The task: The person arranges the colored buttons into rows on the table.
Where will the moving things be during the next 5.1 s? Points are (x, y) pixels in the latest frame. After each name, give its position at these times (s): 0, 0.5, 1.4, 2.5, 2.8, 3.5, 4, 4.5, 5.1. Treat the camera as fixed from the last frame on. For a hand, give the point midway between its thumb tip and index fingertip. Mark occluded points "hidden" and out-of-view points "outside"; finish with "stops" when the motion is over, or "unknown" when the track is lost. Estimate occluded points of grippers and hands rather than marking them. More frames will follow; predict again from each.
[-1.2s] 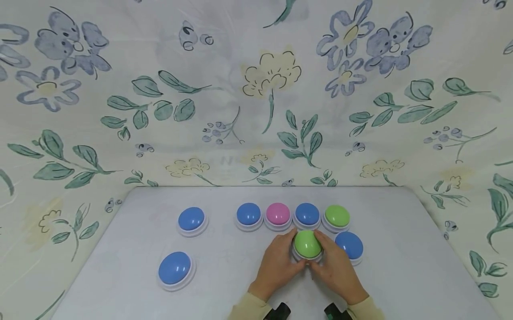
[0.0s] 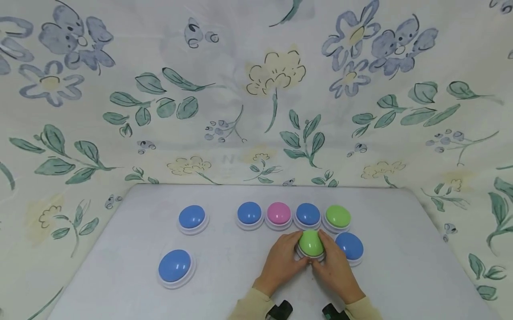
left hand: (292, 241) (294, 242) (280, 238) (209, 243) (193, 249) (164, 258) (160, 263) (162, 267) (161, 268)
right hand: (302, 242) (302, 243) (295, 239) (237, 244) (221, 248) (191, 252) (180, 256) (173, 260) (168, 262)

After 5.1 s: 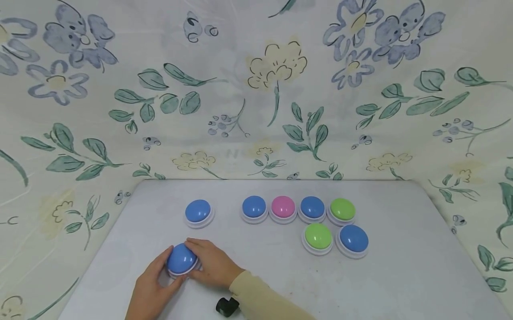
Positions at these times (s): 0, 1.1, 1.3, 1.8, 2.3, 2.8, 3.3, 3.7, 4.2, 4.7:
blue button with white base: (183, 260) (193, 257) (197, 256) (212, 251) (230, 245) (245, 241) (254, 238) (262, 236) (270, 234) (276, 233)
left hand: (169, 260) (179, 257) (183, 256) (198, 250) (215, 244) (230, 240) (239, 237) (247, 235) (253, 233) (259, 231)
right hand: (175, 255) (186, 252) (190, 251) (205, 246) (223, 241) (238, 238) (247, 235) (254, 233) (261, 231) (267, 230)

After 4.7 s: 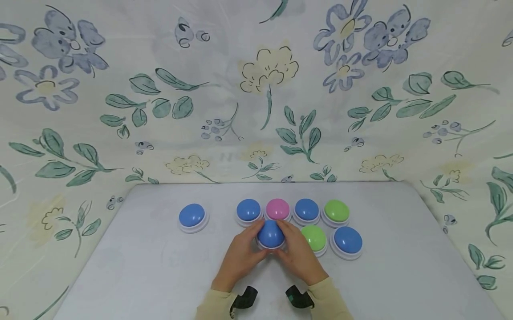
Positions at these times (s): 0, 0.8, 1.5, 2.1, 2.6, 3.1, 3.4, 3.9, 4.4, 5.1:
left hand: (254, 234) (258, 236) (262, 238) (262, 238) (259, 236) (245, 228) (234, 226) (210, 219) (186, 215) (172, 215)
right hand: (262, 233) (267, 235) (271, 237) (271, 237) (270, 235) (256, 230) (245, 226) (227, 221) (209, 216) (191, 216)

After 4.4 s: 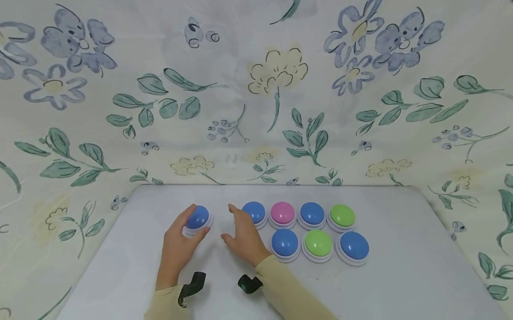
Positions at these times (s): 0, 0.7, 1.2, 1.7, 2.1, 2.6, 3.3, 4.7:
blue button with white base: (197, 219) (197, 219) (196, 219) (196, 219) (196, 219) (196, 219) (198, 217) (224, 224)
left hand: (190, 216) (176, 217) (179, 219) (181, 220) (181, 219) (180, 219) (182, 219) (208, 225)
right hand: (214, 218) (195, 218) (190, 218) (190, 217) (189, 217) (191, 216) (194, 216) (219, 222)

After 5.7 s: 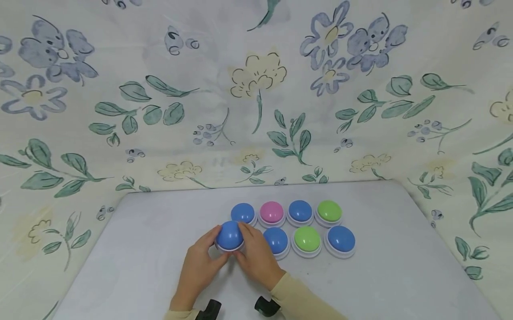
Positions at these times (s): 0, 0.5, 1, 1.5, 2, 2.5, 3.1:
blue button with white base: (230, 236) (235, 241) (237, 243) (238, 244) stops
left hand: (213, 237) (218, 241) (220, 243) stops
right hand: (224, 235) (229, 239) (232, 240) (234, 242) stops

